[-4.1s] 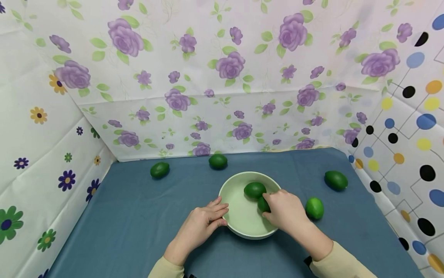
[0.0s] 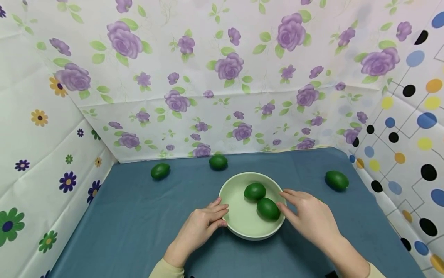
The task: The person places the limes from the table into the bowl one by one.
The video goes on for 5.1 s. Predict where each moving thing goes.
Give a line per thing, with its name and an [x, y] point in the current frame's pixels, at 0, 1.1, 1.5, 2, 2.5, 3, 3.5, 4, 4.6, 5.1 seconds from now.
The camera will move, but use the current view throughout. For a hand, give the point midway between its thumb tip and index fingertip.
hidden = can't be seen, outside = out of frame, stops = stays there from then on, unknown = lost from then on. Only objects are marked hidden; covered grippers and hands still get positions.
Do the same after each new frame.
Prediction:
right hand: [273, 198] [280, 197] [282, 197] [286, 197] [300, 192] [310, 194] [309, 200] [308, 202] [305, 202] [303, 202]

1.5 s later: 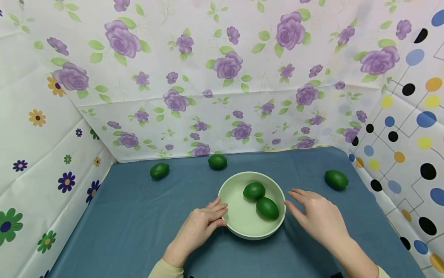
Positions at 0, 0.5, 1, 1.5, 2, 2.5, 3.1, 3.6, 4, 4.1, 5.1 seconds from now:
right hand: [281, 197] [285, 196] [299, 192] [309, 193] [309, 199] [308, 201] [305, 201] stops

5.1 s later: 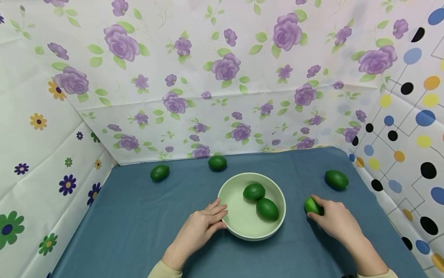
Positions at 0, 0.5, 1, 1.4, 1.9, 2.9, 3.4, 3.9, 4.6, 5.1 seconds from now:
bright green lime: [314, 207] [314, 208] [313, 210] [314, 210] [313, 210] [304, 203] [300, 203] [296, 202] [288, 205] [283, 208]
right hand: [304, 203] [304, 202] [302, 203] [303, 202] [303, 203] [294, 196] [291, 194] [288, 194] [281, 197] [275, 200]

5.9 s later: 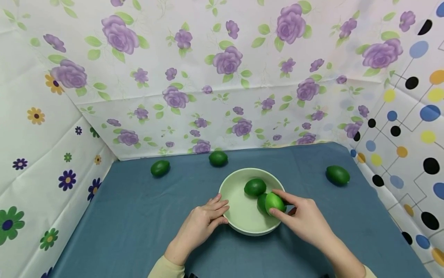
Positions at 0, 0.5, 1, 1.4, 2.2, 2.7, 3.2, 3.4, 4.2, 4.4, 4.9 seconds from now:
bright green lime: [275, 205] [266, 211] [259, 216] [255, 217] [253, 221] [255, 220] [255, 220] [255, 220] [259, 220] stops
right hand: [266, 199] [254, 210] [248, 216] [245, 218] [252, 222] [256, 221] [253, 222] [251, 221] [245, 211] [247, 209] [253, 206]

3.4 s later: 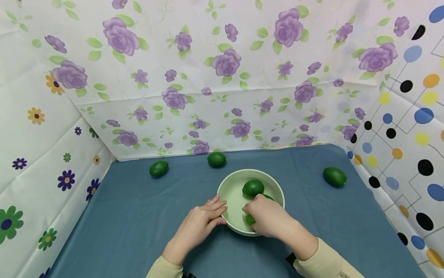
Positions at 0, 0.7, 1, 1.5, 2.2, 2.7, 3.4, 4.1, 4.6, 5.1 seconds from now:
right hand: [249, 222] [243, 211] [245, 210] [251, 206] [265, 199] [291, 188] [315, 177] [327, 171] stops

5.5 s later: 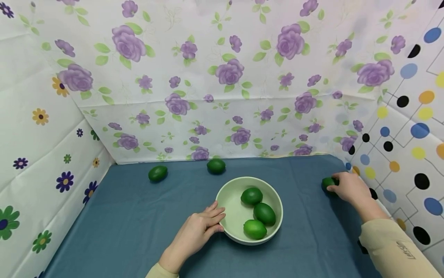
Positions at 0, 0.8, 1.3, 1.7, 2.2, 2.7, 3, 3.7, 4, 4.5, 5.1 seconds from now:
dark green lime: [332, 185] [333, 186] [333, 187] [332, 187] [331, 187] [332, 186] [332, 186] [334, 187] [334, 188] [327, 190] [311, 188]
right hand: [325, 181] [324, 181] [325, 181] [325, 182] [324, 183] [326, 182] [326, 183] [326, 183] [325, 183] [319, 185] [303, 183]

